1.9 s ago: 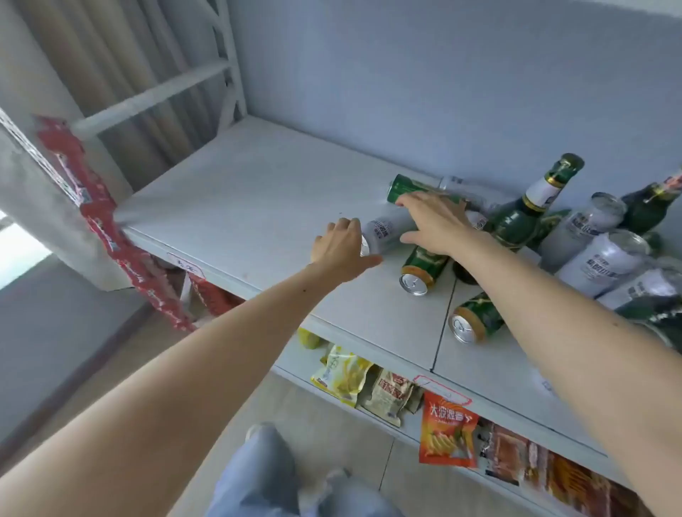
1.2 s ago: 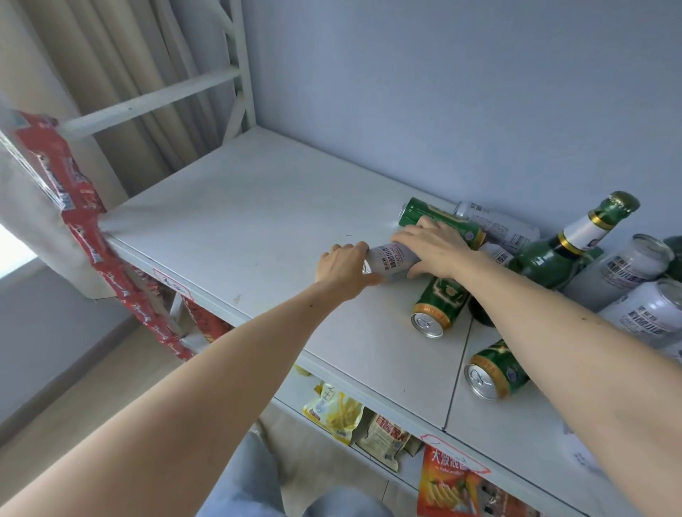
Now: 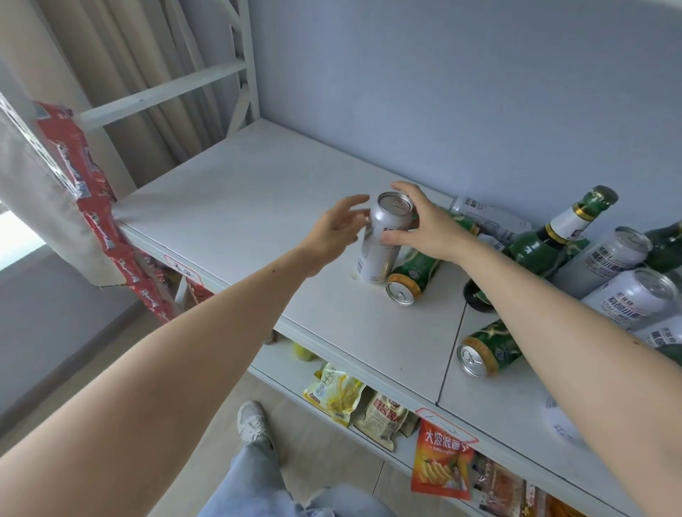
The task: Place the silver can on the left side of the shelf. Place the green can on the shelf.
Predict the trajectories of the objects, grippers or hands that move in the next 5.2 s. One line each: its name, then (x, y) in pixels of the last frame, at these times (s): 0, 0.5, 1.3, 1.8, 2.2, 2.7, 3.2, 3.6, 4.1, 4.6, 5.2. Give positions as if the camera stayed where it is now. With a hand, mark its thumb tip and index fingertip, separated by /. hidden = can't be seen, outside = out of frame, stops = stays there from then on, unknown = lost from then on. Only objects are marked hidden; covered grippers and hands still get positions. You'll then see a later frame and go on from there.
silver can: (384, 237) (372, 230) (196, 172) (202, 137) (225, 131) (230, 135) stops
green can with gold rim: (413, 274) (413, 274) (413, 274) (413, 274) (413, 274) (413, 274) (413, 274) (413, 274) (413, 274) (424, 268) (386, 226)
left hand: (362, 220)/(368, 205) (377, 264)/(366, 232) (201, 202)/(192, 173) (207, 161)/(203, 147) (228, 151)/(223, 146) (231, 157)/(228, 149) (231, 181)/(227, 175) (294, 224)/(294, 215) (376, 266)/(397, 238) (394, 267)/(441, 241) (372, 258)/(367, 225)
right hand: (380, 237)/(389, 188) (361, 222)/(376, 191) (164, 138)/(200, 141) (170, 101)/(207, 100) (202, 96)/(231, 99) (209, 104)/(239, 105) (255, 162)/(289, 156) (325, 228)/(355, 220) (387, 276)/(437, 271) (401, 289)/(440, 283) (381, 216)/(415, 192)

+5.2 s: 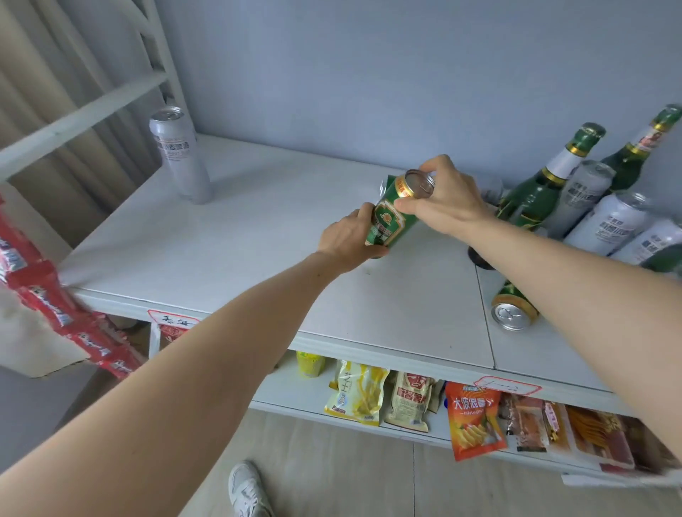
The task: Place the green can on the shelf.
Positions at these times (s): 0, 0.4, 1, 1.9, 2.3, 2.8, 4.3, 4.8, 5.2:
green can with gold rim: (396, 210) (310, 177) (286, 164) stops
green can with gold rim: (413, 198) (413, 198) (413, 198) (413, 198) (413, 198) (423, 200) (409, 212) (383, 192) (341, 177)
left hand: (385, 247)/(369, 215) (315, 216)/(292, 194) (299, 196)/(273, 183) (301, 216)/(288, 209) (370, 212)/(359, 197) (400, 211)/(399, 178) (389, 226)/(387, 196) (365, 226)/(350, 198) (341, 216)/(320, 201)
right hand: (398, 199)/(421, 169) (304, 160)/(308, 141) (277, 147)/(281, 118) (361, 183)/(373, 152) (438, 204)/(444, 176) (440, 219)/(446, 186) (426, 225)/(426, 192) (400, 200)/(389, 164) (347, 177)/(339, 133)

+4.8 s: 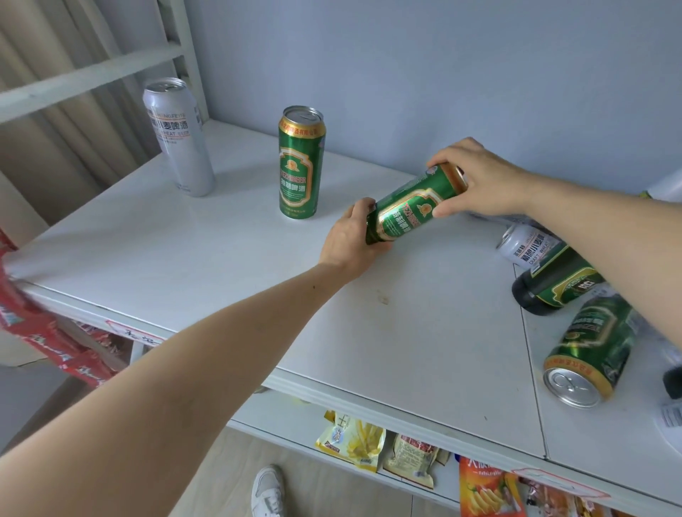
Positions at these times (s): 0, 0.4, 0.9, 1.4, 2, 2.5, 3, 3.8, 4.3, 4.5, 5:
green can with gold rim: (415, 205) (364, 181) (351, 182) (353, 183) (351, 189) stops
green can with gold rim: (593, 349) (593, 349) (593, 349) (593, 349) (593, 349) (600, 345) (623, 363) (581, 369) (345, 239) (295, 212) (281, 188)
left hand: (388, 244)/(372, 208) (359, 228)/(336, 208) (357, 227)/(330, 215) (353, 232)/(329, 224) (465, 307)/(446, 285) (532, 347)/(585, 315) (553, 376)/(610, 335) (547, 408)/(548, 327) (350, 281)/(321, 226) (306, 252)/(276, 206) (299, 221)/(265, 189)
right hand: (436, 217)/(426, 170) (371, 181)/(368, 126) (351, 179)/(343, 128) (403, 202)/(409, 145) (526, 323)/(541, 273) (558, 357)/(628, 353) (597, 387)/(627, 397) (637, 337)/(640, 357) (326, 205)/(371, 162) (268, 185)/(306, 162) (261, 158)/(282, 130)

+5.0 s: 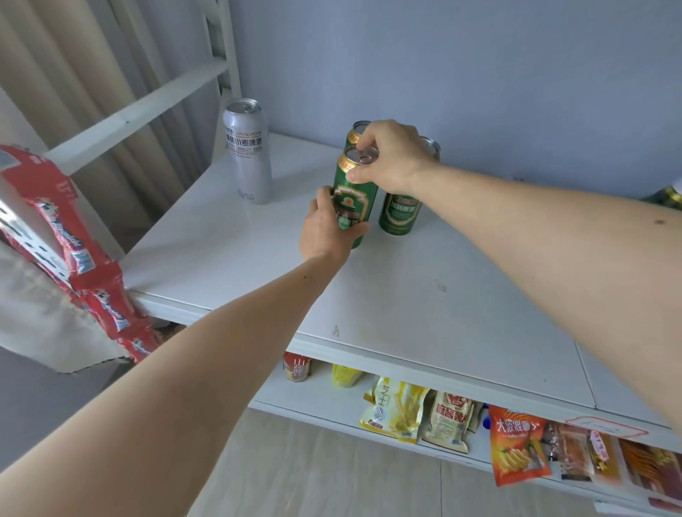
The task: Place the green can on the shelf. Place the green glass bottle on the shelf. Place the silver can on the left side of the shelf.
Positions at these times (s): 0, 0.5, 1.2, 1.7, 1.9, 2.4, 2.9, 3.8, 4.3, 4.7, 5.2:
green glass bottle: (666, 198) (666, 198) (666, 198) (666, 198) (655, 227) (649, 219) (550, 183) (520, 169) (525, 169) (527, 161) (527, 161)
silver can: (621, 257) (621, 257) (621, 257) (621, 257) (621, 257) (621, 257) (621, 257) (621, 257) (621, 257) (592, 245) (592, 249)
left hand: (367, 223)/(333, 196) (366, 229)/(333, 207) (470, 276)/(452, 252) (623, 281)/(602, 229) (650, 262)/(620, 206) (648, 249)/(616, 211) (540, 205)/(529, 167) (511, 188)/(486, 150) (518, 224)/(484, 213) (546, 245)/(521, 227) (543, 248)/(520, 228)
right hand: (348, 172)/(360, 145) (355, 182)/(362, 146) (532, 261)/(539, 229) outside outside (674, 161)/(679, 162) (579, 114)/(597, 119) (531, 120)/(551, 113) (560, 185)/(573, 189) (564, 253)/(582, 233) (562, 258)/(582, 229)

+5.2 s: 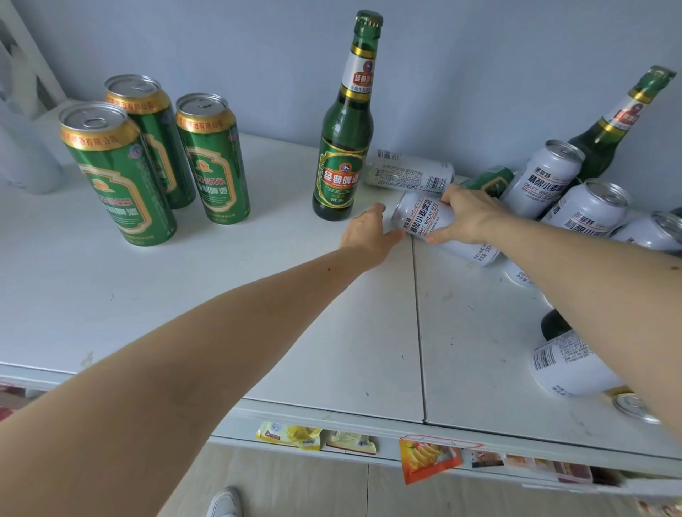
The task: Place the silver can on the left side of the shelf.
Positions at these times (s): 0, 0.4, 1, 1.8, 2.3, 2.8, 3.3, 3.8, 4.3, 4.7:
silver can: (444, 227) (442, 223) (400, 222) outside outside (24, 131) (33, 132) (48, 141) stops
left hand: (400, 230)/(382, 207) (414, 251)/(382, 209) (417, 278)/(381, 232) (35, 305)/(18, 223) (22, 216)/outside (61, 182)/(46, 184) (60, 185)/(42, 183) (31, 210)/(26, 197) (259, 276)/(253, 253) (453, 316)/(439, 292)
right hand: (423, 239)/(447, 205) (418, 233)/(439, 203) (381, 229)/(407, 186) outside outside outside/(26, 91) outside/(36, 58) outside (319, 266)/(342, 225) (555, 334)/(560, 296)

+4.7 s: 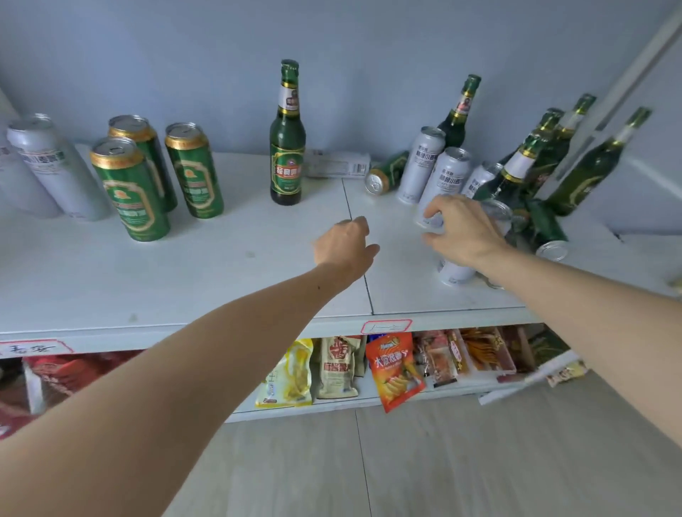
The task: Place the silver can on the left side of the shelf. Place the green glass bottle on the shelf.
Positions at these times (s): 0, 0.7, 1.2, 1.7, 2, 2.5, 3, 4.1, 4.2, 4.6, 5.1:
silver can: (474, 245) (489, 239) (459, 230) (221, 225) outside outside outside outside outside hidden hidden
green glass bottle: (505, 187) (505, 187) (505, 187) (505, 187) (505, 187) (505, 187) (505, 187) (505, 187) (505, 187) (505, 187) (494, 202)
left hand: (374, 240)/(365, 229) (481, 269)/(453, 245) (454, 259)/(428, 232) (261, 254)/(232, 231) (84, 254)/(56, 224) outside outside (248, 252)/(243, 241) (291, 257)/(284, 245) (412, 257)/(400, 244) (488, 231)/(466, 201)
right hand: (425, 232)/(426, 212) (478, 231)/(493, 215) (440, 214)/(457, 196) (211, 197)/(239, 178) outside/(33, 181) outside outside (306, 257)/(311, 235) (352, 265)/(354, 244) (485, 257)/(490, 237) (507, 165)/(528, 158)

